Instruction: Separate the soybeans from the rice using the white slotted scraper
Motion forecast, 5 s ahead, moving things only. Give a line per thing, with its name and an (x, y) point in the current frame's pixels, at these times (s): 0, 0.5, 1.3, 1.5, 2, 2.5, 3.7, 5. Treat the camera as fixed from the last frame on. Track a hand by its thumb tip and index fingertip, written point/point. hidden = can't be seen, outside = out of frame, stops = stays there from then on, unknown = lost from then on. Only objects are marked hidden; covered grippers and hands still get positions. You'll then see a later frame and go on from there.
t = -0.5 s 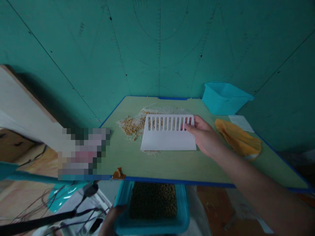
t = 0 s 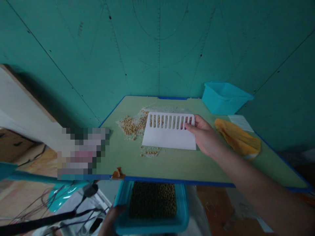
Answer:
white slotted scraper: (170, 130) (167, 138) (163, 146) (162, 149) (162, 152) (162, 153) (162, 144) (177, 124)
small batch of soybeans: (150, 153) (152, 159) (152, 170) (152, 173) (154, 177) (153, 186) hidden hidden
right hand: (183, 125)/(185, 120) (180, 129)/(181, 124) (175, 135)/(177, 131) (175, 137)/(176, 132) (175, 139)/(176, 134) (175, 140)/(176, 135) (179, 134)/(179, 128) (188, 122)/(193, 121)

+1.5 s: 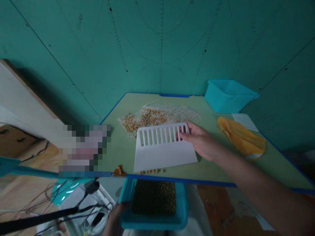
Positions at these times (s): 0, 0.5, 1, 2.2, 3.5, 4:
white slotted scraper: (164, 147) (164, 150) (164, 152) (164, 142) (179, 122) (178, 121)
small batch of soybeans: (153, 171) (156, 175) (155, 184) hidden hidden hidden
right hand: (178, 135)/(178, 130) (177, 137)/(179, 132) (177, 139)/(178, 133) (181, 132)/(182, 126) (191, 120)/(196, 119) (189, 122)/(192, 121)

